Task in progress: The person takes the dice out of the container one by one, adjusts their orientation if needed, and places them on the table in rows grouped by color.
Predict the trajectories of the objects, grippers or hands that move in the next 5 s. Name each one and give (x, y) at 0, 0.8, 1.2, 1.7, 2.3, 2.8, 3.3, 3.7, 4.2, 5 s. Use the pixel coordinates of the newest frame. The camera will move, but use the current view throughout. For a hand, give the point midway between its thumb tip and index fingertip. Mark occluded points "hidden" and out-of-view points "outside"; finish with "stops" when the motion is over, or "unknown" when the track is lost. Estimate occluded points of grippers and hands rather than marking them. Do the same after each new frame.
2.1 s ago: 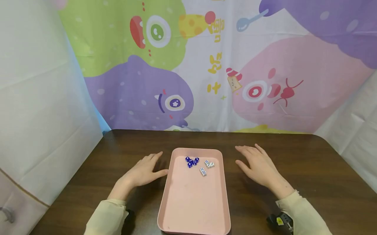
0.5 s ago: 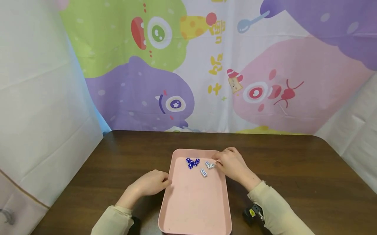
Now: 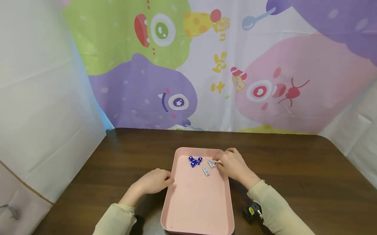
small white die: (215, 164) (215, 165) (215, 166) (215, 165) (218, 161) (223, 156) (229, 154) (233, 155) (237, 155) (241, 158)
right hand: (213, 159) (213, 162) (213, 162) (212, 162) (213, 157) (219, 154) (224, 152) (228, 152) (232, 152) (236, 156)

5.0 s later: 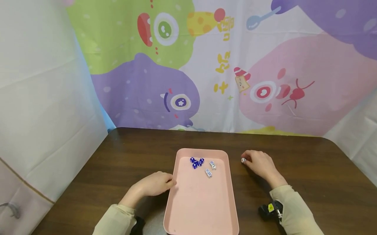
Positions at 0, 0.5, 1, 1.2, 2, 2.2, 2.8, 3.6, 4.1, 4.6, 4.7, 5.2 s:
left hand: (172, 181) (172, 181) (172, 180) (172, 180) (174, 171) stops
right hand: (238, 157) (239, 159) (239, 159) (239, 159) (236, 158) (233, 156) (224, 154) (214, 159) (210, 163) (208, 165) stops

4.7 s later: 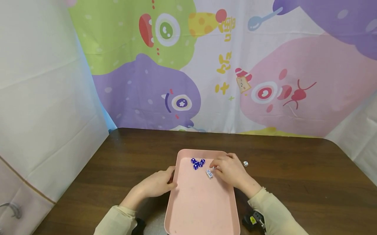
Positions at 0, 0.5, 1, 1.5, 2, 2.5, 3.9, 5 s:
small white die: (214, 168) (213, 169) (213, 169) (215, 169) (216, 170) (216, 169) (227, 159) (240, 157)
right hand: (209, 166) (208, 168) (209, 168) (211, 166) (213, 166) (213, 167) (223, 156) (235, 155)

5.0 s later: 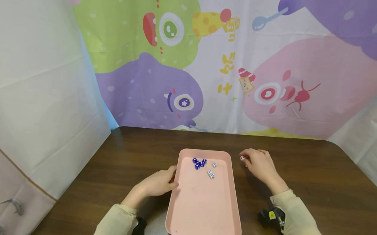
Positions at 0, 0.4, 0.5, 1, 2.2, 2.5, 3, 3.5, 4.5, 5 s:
small white die: (242, 158) (246, 159) (248, 159) (249, 161) (249, 170) stops
right hand: (237, 155) (241, 155) (242, 155) (244, 158) (243, 166) (243, 167) (243, 167) (244, 165) (230, 158) (219, 158)

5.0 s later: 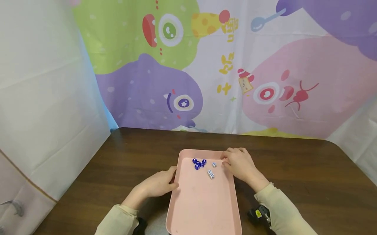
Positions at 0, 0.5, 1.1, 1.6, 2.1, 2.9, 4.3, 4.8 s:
small white die: (214, 164) (214, 164) (214, 165) (216, 167) (217, 168) (220, 169) (233, 163) (236, 166)
right hand: (219, 158) (212, 161) (210, 163) (213, 165) (215, 165) (216, 165) (227, 162) (231, 164)

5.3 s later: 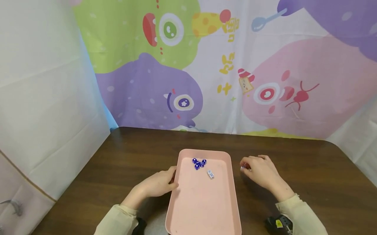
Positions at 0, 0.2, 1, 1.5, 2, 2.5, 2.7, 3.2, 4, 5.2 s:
small white die: (243, 168) (246, 168) (250, 175) stops
right hand: (237, 166) (240, 166) (245, 172) (245, 173) (245, 173) (245, 172) (245, 172) (242, 166) (226, 162) (208, 170)

